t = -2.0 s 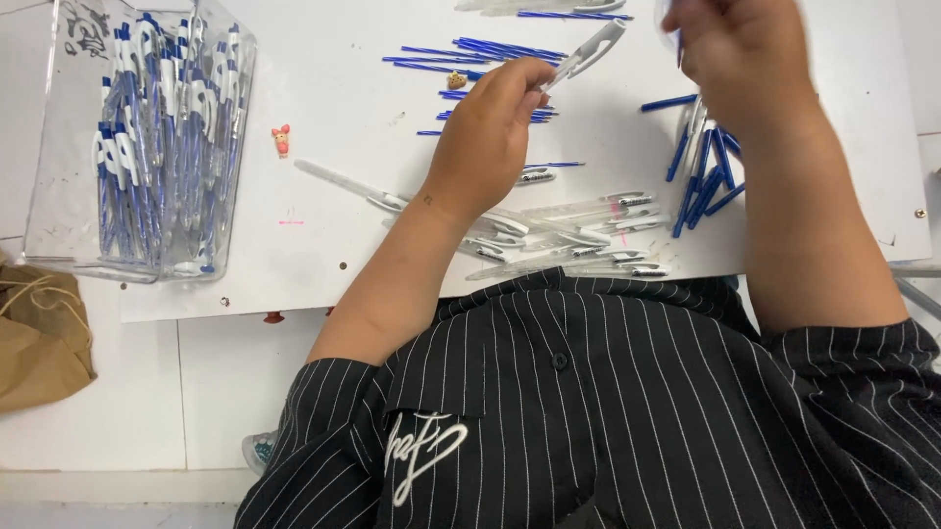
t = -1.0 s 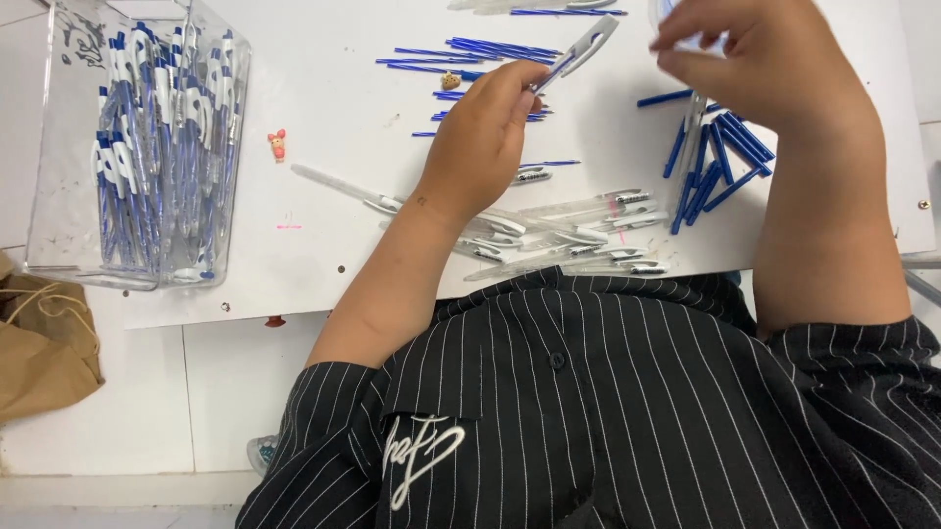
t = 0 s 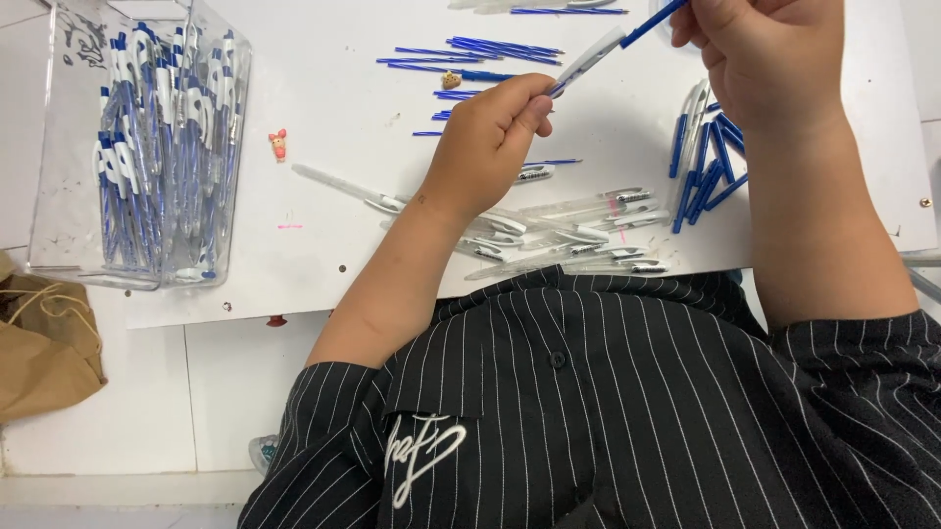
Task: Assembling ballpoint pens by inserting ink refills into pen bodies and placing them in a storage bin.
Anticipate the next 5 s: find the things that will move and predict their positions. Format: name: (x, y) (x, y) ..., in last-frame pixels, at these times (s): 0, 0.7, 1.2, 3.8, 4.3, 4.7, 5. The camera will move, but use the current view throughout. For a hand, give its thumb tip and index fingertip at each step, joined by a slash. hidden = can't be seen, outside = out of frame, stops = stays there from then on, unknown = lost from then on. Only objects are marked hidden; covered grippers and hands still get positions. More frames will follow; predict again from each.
clear pen barrel with white clip: (532, 173) (532, 173) (532, 173) (543, 90) (547, 89) (553, 88) (519, 43)
blue pen plunger: (653, 21) (642, 40) (633, 54) hidden hidden hidden hidden
left hand: (540, 102)/(557, 100) (543, 109)/(554, 129) (547, 112)/(550, 135) (526, 107)/(522, 108) (523, 98)/(527, 94) (530, 100)/(533, 103) (493, 71)/(510, 77)
right hand: outside (661, 8)/(663, 13) (644, 29)/(640, 58) (657, 19)/(648, 23) (610, 61)/(604, 63) (598, 72)/(593, 42) (546, 149)/(539, 133)

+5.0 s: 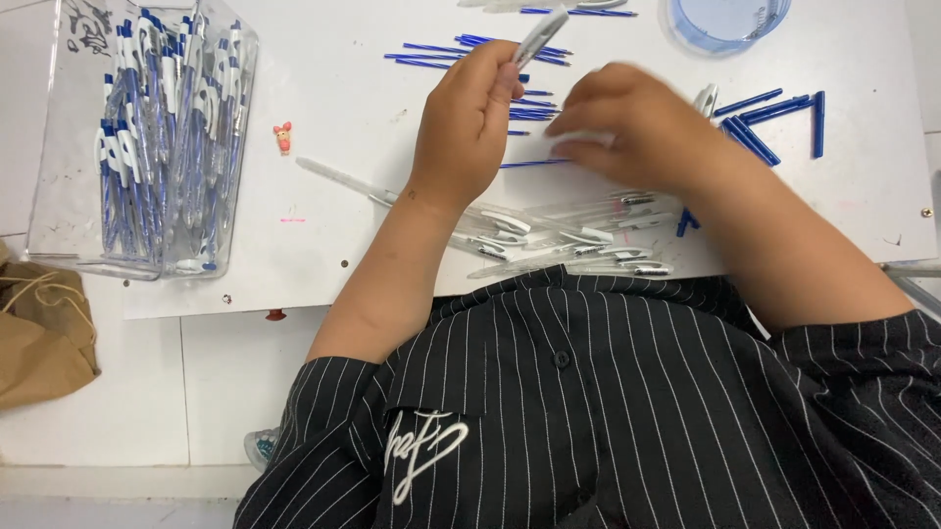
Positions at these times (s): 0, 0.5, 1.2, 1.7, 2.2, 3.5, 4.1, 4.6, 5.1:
clear pen barrel with white clip: (535, 41) (526, 36) (569, 80) (564, 77) (572, 87) (570, 89) (576, 103) (576, 102) (583, 94)
blue ink refill: (538, 163) (624, 39) (651, 28) hidden hidden hidden hidden hidden hidden
blue pen plunger: (682, 158) (682, 158) (682, 158) (682, 158) (680, 144) (648, 58) (623, 86) (619, 85) (630, 71)
left hand: (508, 69)/(524, 75) (502, 67)/(520, 67) (538, 98)/(549, 101) (535, 96)/(544, 101) (548, 103)/(547, 110) (536, 107)/(540, 118) (543, 118)/(547, 127) (540, 118)/(545, 124) (549, 112)/(553, 114)
right hand: (556, 149)/(549, 133) (637, 54)/(620, 41) (635, 43)/(636, 30) (703, 79)/(691, 72) (690, 121)/(674, 105) (654, 64)/(652, 56) (627, 79)/(630, 86) (628, 79)/(622, 84) (641, 59)/(643, 45)

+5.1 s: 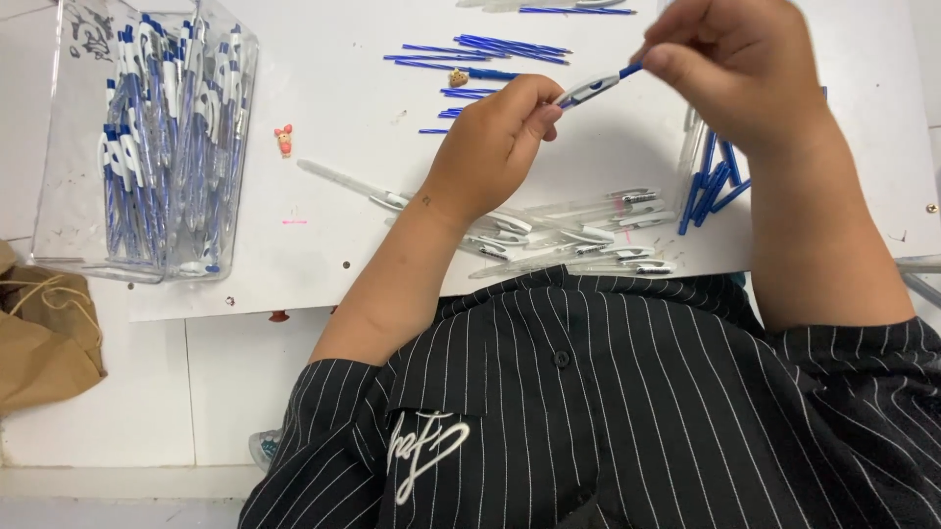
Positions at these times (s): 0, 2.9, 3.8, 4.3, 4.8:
clear pen barrel with white clip: (357, 185) (524, 44) (531, 49) (523, 51) (541, 69)
left hand: (550, 110)/(554, 113) (498, 61)/(523, 54) (506, 66)/(534, 57) (496, 67)/(522, 61) (512, 80)/(538, 79)

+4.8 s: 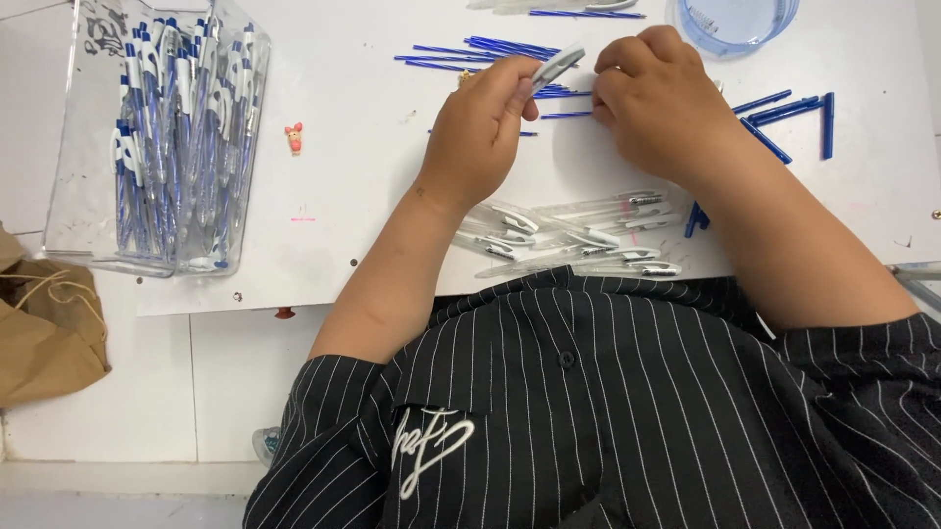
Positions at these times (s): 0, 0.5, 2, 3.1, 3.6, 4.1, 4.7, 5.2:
clear pen barrel with white clip: (550, 72) (550, 66) (549, 75) (572, 89) (574, 104) (575, 107) (570, 89) (588, 96)
blue ink refill: (566, 115) (648, 40) hidden (557, 101) hidden hidden hidden hidden
blue pen plunger: (762, 103) hidden (753, 108) (647, 42) (617, 82) (612, 90) (629, 64) (633, 65)
left hand: (521, 82)/(546, 82) (522, 80)/(548, 76) (522, 87)/(544, 87) (540, 101)/(564, 100) (545, 111)/(563, 120) (547, 113)/(563, 127) (544, 109)/(555, 93) (550, 113)/(562, 122)
right hand: (606, 98)/(606, 95) (678, 21)/outside (751, 101)/(766, 83) (656, 37)/(663, 24) (625, 70)/(623, 74) (622, 84)/(613, 86) (647, 52)/(636, 79) (639, 74)/(634, 77)

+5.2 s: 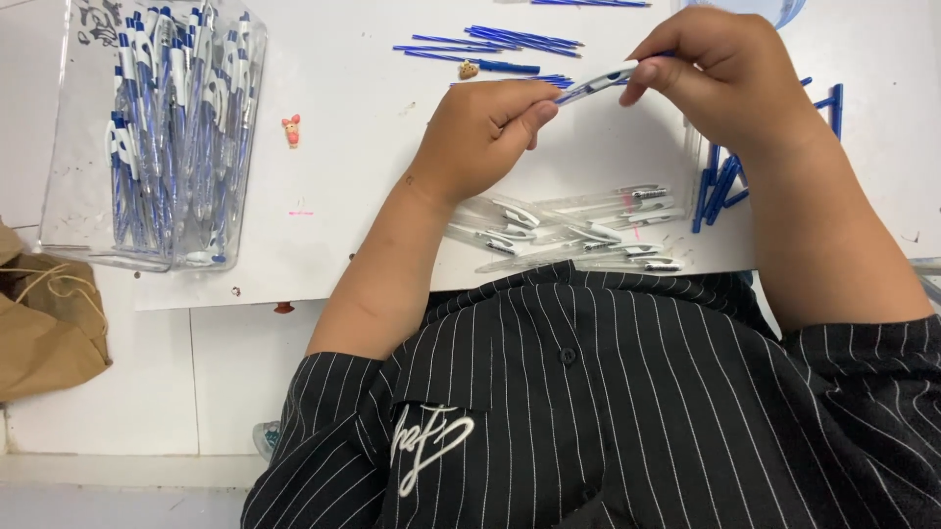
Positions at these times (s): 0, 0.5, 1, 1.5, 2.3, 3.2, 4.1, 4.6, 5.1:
clear pen barrel with white clip: (588, 88) (590, 83) (593, 82) (597, 88) (595, 81) (233, 66) (156, 122) hidden hidden
bunch of clear pen barrels: (569, 229) (569, 229) (569, 229) (569, 229) (569, 229) (569, 229) (524, 136) (586, 139) (586, 139)
left hand: (549, 106)/(562, 115) (549, 106)/(564, 96) (550, 107)/(554, 121) (558, 114)/(569, 99) (555, 107)/(566, 114) (233, 61)/(224, 33) (149, 147)/(142, 133) (435, 92)/(432, 55) (552, 122)/(553, 120)
right hand: (641, 65)/(635, 67) (649, 49)/(643, 63) (650, 25)/(654, 87) (643, 20)/(659, 106) (650, 30)/(646, 70) (588, 224)/(569, 156) (550, 199)/(519, 164) unknown

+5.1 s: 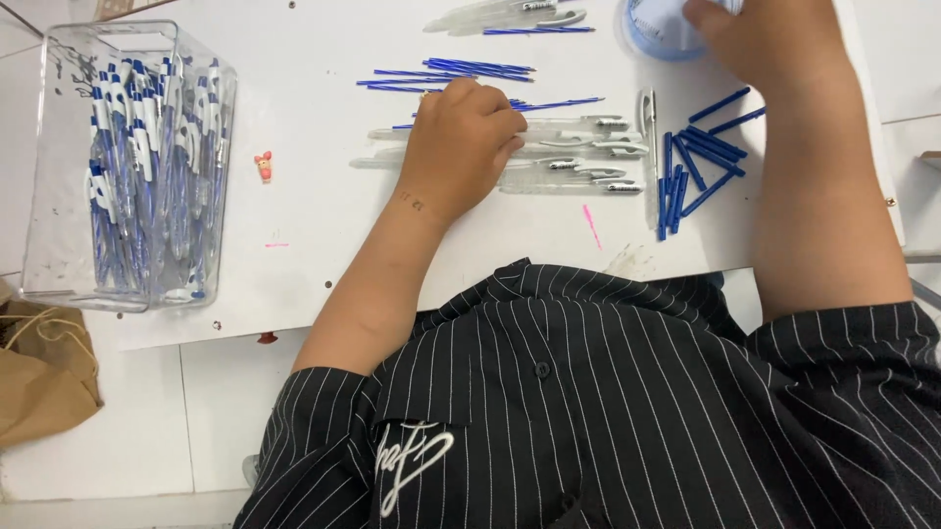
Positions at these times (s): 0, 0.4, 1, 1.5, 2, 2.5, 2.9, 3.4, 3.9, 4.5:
clear pen barrel with white clip: hidden (543, 102) (528, 77) (523, 71) (530, 83) (483, 34) (481, 38) (504, 49) (504, 48) (538, 82)
blue ink refill: (562, 103) (562, 103) (562, 103) (562, 103) (562, 103) (562, 103) (562, 103) (543, 103) (621, 9) (632, 13)
left hand: (512, 139)/(512, 137) (507, 120)/(509, 117) (493, 101)/(500, 96) (488, 97)/(497, 91) (490, 103)/(500, 93) (462, 79)/(474, 67) (463, 80)/(473, 73) (474, 89)/(481, 82) (474, 89)/(486, 82) (501, 112)/(512, 110)
right hand: (694, 5)/outside (668, 14)/(669, 9) (628, 25)/(623, 12) (586, 63)/(577, 57) (582, 70)/(579, 61) outside (665, 0)/outside (573, 96)/(567, 87) (637, 24)/(618, 1) (594, 45)/(598, 24)

